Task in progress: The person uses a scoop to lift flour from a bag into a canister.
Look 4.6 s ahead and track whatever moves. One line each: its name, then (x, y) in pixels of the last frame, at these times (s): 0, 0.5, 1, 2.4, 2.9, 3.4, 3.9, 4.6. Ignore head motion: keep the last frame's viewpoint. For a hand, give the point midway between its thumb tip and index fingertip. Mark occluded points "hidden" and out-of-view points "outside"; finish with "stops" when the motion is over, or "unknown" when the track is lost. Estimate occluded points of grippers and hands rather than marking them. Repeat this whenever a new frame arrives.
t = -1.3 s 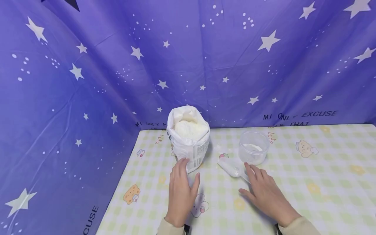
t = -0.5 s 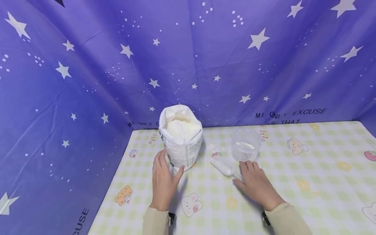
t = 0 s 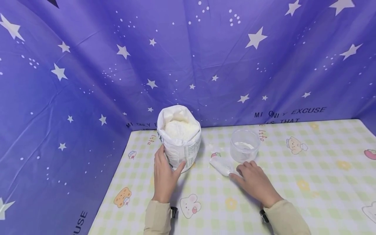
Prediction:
clear plastic scoop: (224, 168) (223, 167) (222, 168) (218, 155) (218, 142) (218, 132) (213, 130) (208, 128)
right hand: (240, 175) (237, 176) (236, 174) (236, 156) (237, 143) (236, 131) (230, 127) (222, 125)

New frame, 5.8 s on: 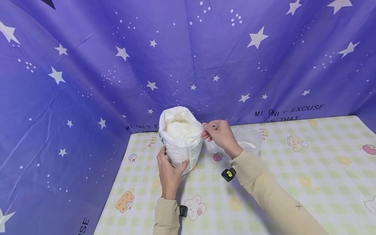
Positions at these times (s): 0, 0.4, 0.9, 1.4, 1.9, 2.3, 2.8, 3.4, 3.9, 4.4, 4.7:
clear plastic scoop: (196, 130) (189, 131) (184, 131) (188, 132) (190, 132) (191, 132) (194, 130) (200, 128) (209, 127) (222, 124) (228, 125)
right hand: (207, 128) (199, 129) (193, 129) (199, 128) (203, 127) (206, 127) (209, 126) (216, 126) (225, 125) (239, 124) (247, 124)

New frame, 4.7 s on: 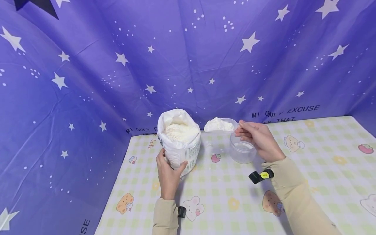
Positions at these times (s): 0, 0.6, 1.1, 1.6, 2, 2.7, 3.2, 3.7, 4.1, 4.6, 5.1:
clear plastic scoop: (224, 126) (236, 129) (246, 134) (252, 134) (255, 134) (258, 136) (257, 136) (256, 135) (256, 134) (257, 132) (256, 129)
right hand: (242, 125) (256, 128) (267, 133) (274, 133) (276, 133) (275, 133) (273, 130) (271, 129) (271, 130) (272, 127) (271, 125)

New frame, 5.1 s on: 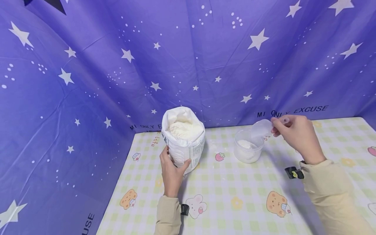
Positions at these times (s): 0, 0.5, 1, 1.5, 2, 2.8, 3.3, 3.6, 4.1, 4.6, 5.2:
clear plastic scoop: (263, 129) (257, 124) (246, 121) (234, 120) (222, 120) (209, 122) (203, 124) (200, 124) (195, 125) (189, 126) (187, 128)
right hand: (278, 124) (271, 121) (259, 118) (247, 116) (235, 116) (221, 119) (215, 120) (211, 120) (206, 121) (198, 123) (196, 124)

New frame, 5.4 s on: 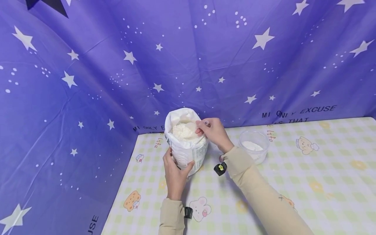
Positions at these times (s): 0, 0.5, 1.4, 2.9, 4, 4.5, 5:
clear plastic scoop: (190, 130) (194, 130) (198, 130) (229, 127) (260, 131) (267, 133) (269, 135)
right hand: (201, 125) (208, 123) (215, 125) (248, 125) (282, 129) (287, 131) (290, 129)

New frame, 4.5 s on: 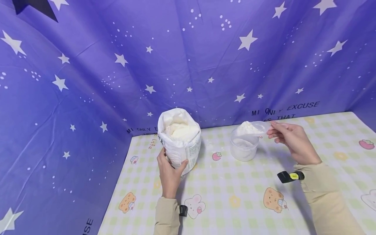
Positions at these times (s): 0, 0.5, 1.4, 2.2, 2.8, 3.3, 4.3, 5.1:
clear plastic scoop: (256, 129) (258, 131) (256, 131) (255, 123) (233, 118) (219, 119) (198, 125) (194, 128)
right hand: (274, 127) (277, 124) (271, 125) (269, 118) (249, 113) (233, 114) (209, 117) (204, 119)

